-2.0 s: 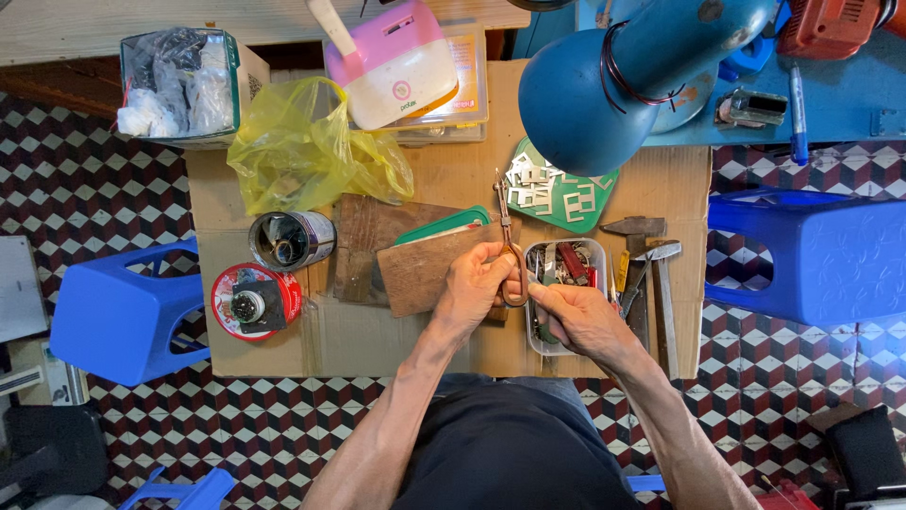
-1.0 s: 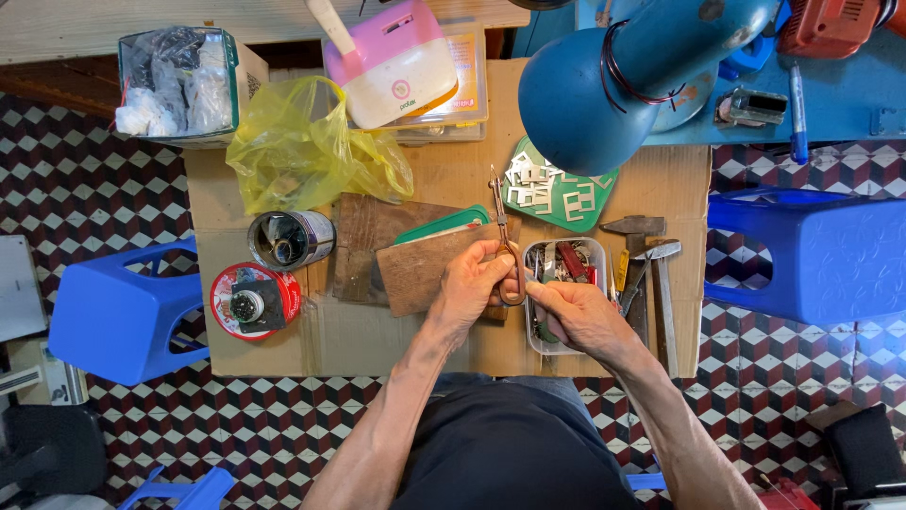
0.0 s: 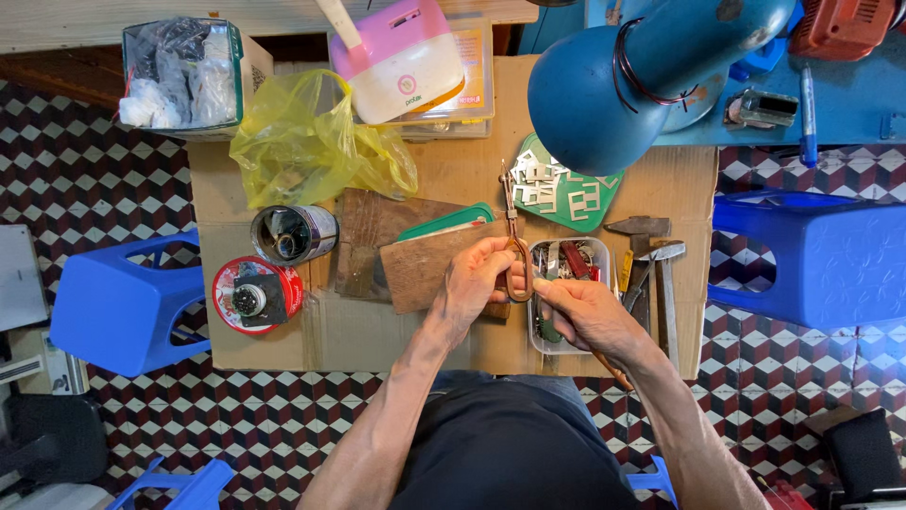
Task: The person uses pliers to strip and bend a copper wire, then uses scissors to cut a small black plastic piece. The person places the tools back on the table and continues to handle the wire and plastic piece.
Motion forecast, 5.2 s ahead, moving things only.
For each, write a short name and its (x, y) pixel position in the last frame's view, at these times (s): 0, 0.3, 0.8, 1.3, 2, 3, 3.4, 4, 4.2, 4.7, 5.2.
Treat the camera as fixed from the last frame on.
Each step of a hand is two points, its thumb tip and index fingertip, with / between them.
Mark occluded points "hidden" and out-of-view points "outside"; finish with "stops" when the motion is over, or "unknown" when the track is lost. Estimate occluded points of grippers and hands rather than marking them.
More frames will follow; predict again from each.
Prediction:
copper-brown eyeglass frame: (514, 239) (512, 240) (510, 239) (513, 238) (509, 232) (491, 235) (472, 224) (503, 210) (514, 216) (519, 217) (514, 201)
wooden-handled blade tool: (576, 326) (575, 326) (574, 323) (573, 323) (568, 318) (565, 309) (571, 312) (543, 316) (547, 311) (554, 309) (580, 277)
left hand: (506, 252)/(519, 245) (511, 251)/(520, 246) (511, 250)/(521, 247) (512, 250)/(523, 245) (508, 253)/(514, 244) (479, 229)/(512, 245) (456, 209)/(481, 233) (493, 188)/(518, 209) (504, 179)/(527, 205) (513, 178)/(530, 204) (495, 194)/(525, 204)
right hand: (543, 282)/(549, 318) (540, 283)/(548, 319) (538, 281)/(550, 318) (540, 280)/(547, 317) (537, 275)/(541, 309) (522, 274)/(532, 297) (511, 270)/(525, 275) (521, 261)/(528, 245) (527, 254)/(532, 247) (530, 250)/(537, 232) (545, 243)/(541, 272)

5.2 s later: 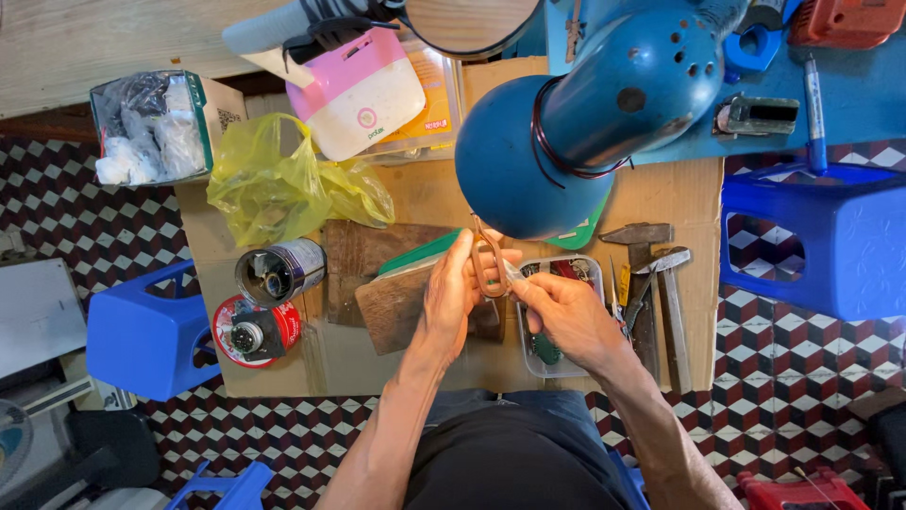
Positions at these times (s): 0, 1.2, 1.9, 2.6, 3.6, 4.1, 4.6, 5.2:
copper-brown eyeglass frame: (483, 239) (480, 261) (481, 261) (483, 263) (482, 259) (478, 259) (470, 264) (458, 265)
wooden-handled blade tool: (558, 316) (555, 334) (556, 336) (555, 337) (553, 334) (551, 333) (549, 336) (544, 321)
left hand: (459, 237)/(496, 240) (481, 273)/(501, 273) (482, 276)/(492, 262) (482, 276)/(495, 266) (481, 271)/(484, 258) (469, 268)/(480, 265) (458, 271)/(471, 273) (445, 271)/(458, 272)
right hand: (519, 282)/(518, 309) (520, 307)/(535, 338) (522, 307)/(538, 343) (520, 308)/(537, 345) (517, 306)/(532, 342) (516, 308)/(530, 341) (513, 312)/(527, 341) (498, 303)/(510, 316)

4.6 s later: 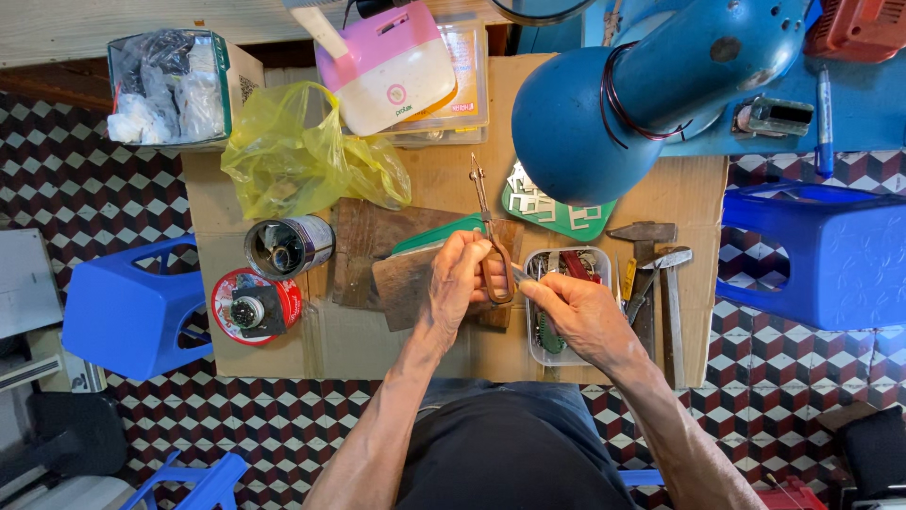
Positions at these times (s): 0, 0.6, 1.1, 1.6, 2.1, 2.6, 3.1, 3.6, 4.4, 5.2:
copper-brown eyeglass frame: (490, 238) (474, 241) (474, 238) (473, 238) (474, 238) (474, 239) (473, 239) (471, 239) (473, 241) (490, 234)
wooden-handled blade tool: (565, 312) (557, 300) (557, 292) (556, 292) (556, 292) (557, 294) (556, 293) (554, 293) (555, 296) (565, 292)
left hand: (479, 243)/(490, 247) (462, 244)/(474, 248) (468, 239)/(472, 244) (467, 238)/(474, 242) (472, 247)/(471, 241) (473, 250)/(473, 243) (472, 241)/(477, 245) (471, 242)/(473, 246) (473, 246)/(477, 247) (491, 238)/(491, 245)
right hand: (531, 287)/(541, 317) (513, 279)/(522, 294) (515, 273)/(523, 290) (515, 272)/(527, 292) (514, 273)/(529, 294) (514, 273)/(528, 293) (514, 274)/(529, 294) (512, 273)/(527, 294) (513, 275)/(526, 292) (525, 271)/(542, 301)

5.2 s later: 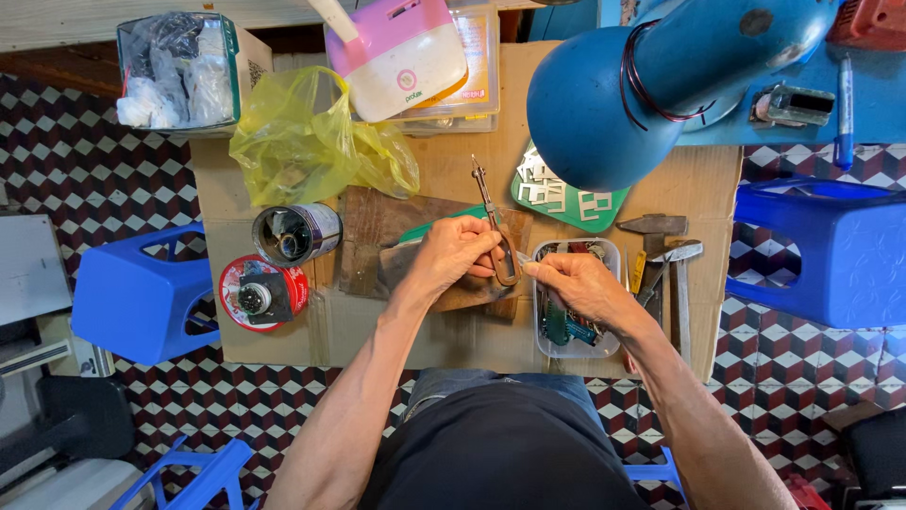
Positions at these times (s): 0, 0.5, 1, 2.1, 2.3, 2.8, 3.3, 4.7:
copper-brown eyeglass frame: (495, 228) (503, 224) (512, 203) (523, 181) (521, 183) (523, 189) (525, 202) (512, 213)
wooden-handled blade tool: (571, 288) (578, 282) (627, 305) (633, 283) (632, 282) (633, 286) (600, 285) (586, 293)
left hand: (496, 231)/(496, 239) (503, 227)/(503, 229) (511, 226)/(522, 200) (543, 211)/(540, 169) (540, 216)/(537, 174) (534, 215)/(534, 189) (528, 218)/(531, 207) (515, 223)/(525, 223)
right hand: (530, 266)/(547, 297) (538, 259)/(551, 288) (562, 257)/(574, 266) (574, 256)/(585, 206) (575, 253)/(587, 205) (578, 251)/(582, 222) (564, 256)/(567, 284) (550, 265)/(537, 267)

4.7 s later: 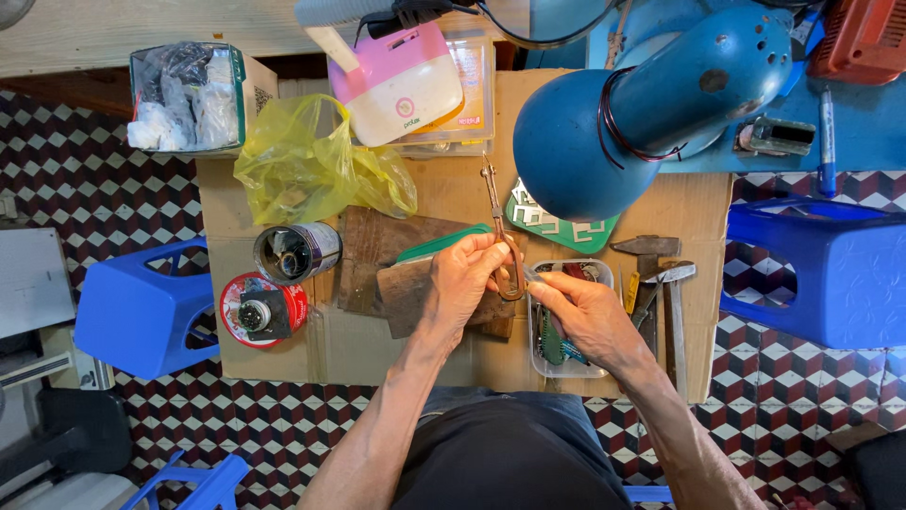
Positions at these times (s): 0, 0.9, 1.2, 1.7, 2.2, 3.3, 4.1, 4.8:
copper-brown eyeglass frame: (501, 237) (498, 233) (494, 217) (496, 212) (495, 207) (501, 214) (519, 220) (519, 218)
wooden-handled blade tool: (573, 316) (573, 311) (600, 308) (597, 304) (599, 305) (606, 296) (607, 282) (596, 271)
left hand: (504, 247)/(513, 247) (503, 246)/(510, 241) (517, 251)/(508, 210) (522, 240)/(517, 198) (524, 237)/(521, 192) (499, 211)/(518, 199) (517, 213)/(535, 193) (516, 210)/(536, 219)
right hand: (538, 288)/(526, 290) (536, 283)/(530, 291) (543, 272)/(543, 255) (545, 272)/(548, 236) (546, 269)/(554, 233) (563, 260)/(567, 232) (565, 258)/(568, 229) (566, 254)/(563, 235)

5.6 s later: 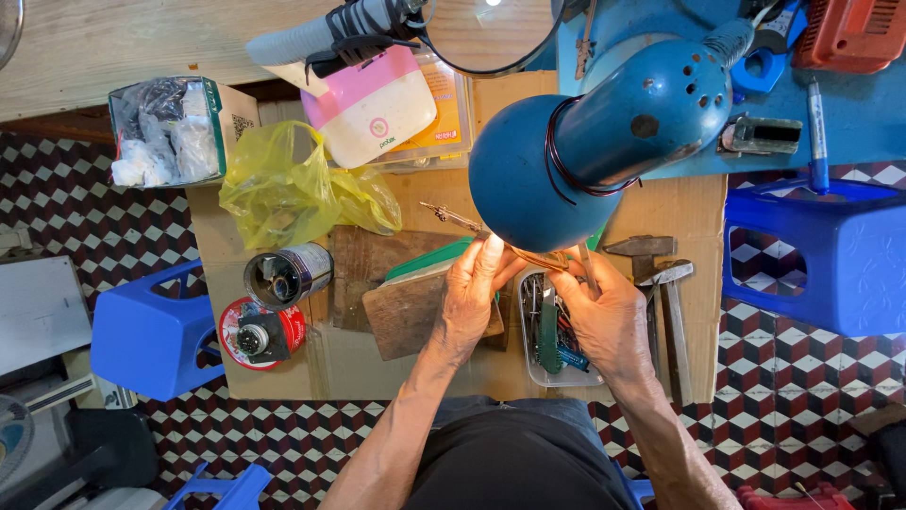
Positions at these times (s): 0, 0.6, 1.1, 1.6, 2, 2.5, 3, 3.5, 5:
copper-brown eyeglass frame: (498, 242) (494, 241) (490, 239) (489, 238) (488, 238) (489, 241) (494, 243) (521, 251) (463, 272)
wooden-handled blade tool: (592, 283) (591, 287) (590, 287) (588, 286) (587, 286) (586, 287) (585, 288) (571, 293) (567, 319)
left hand: (493, 238)/(521, 238) (474, 234)/(508, 228) (468, 229)/(499, 221) (469, 230)/(500, 229) (468, 230)/(500, 227) (464, 233)/(500, 230) (472, 233)/(504, 232) (494, 222)/(520, 228) (448, 272)/(466, 264)
right hand: (554, 274)/(560, 244) (548, 272)/(551, 250) (548, 268)/(552, 244) (545, 269)/(546, 251) (546, 268)/(549, 244) (543, 267)/(544, 254) (542, 266)/(546, 257) (537, 268)/(544, 252) (540, 277)/(521, 291)

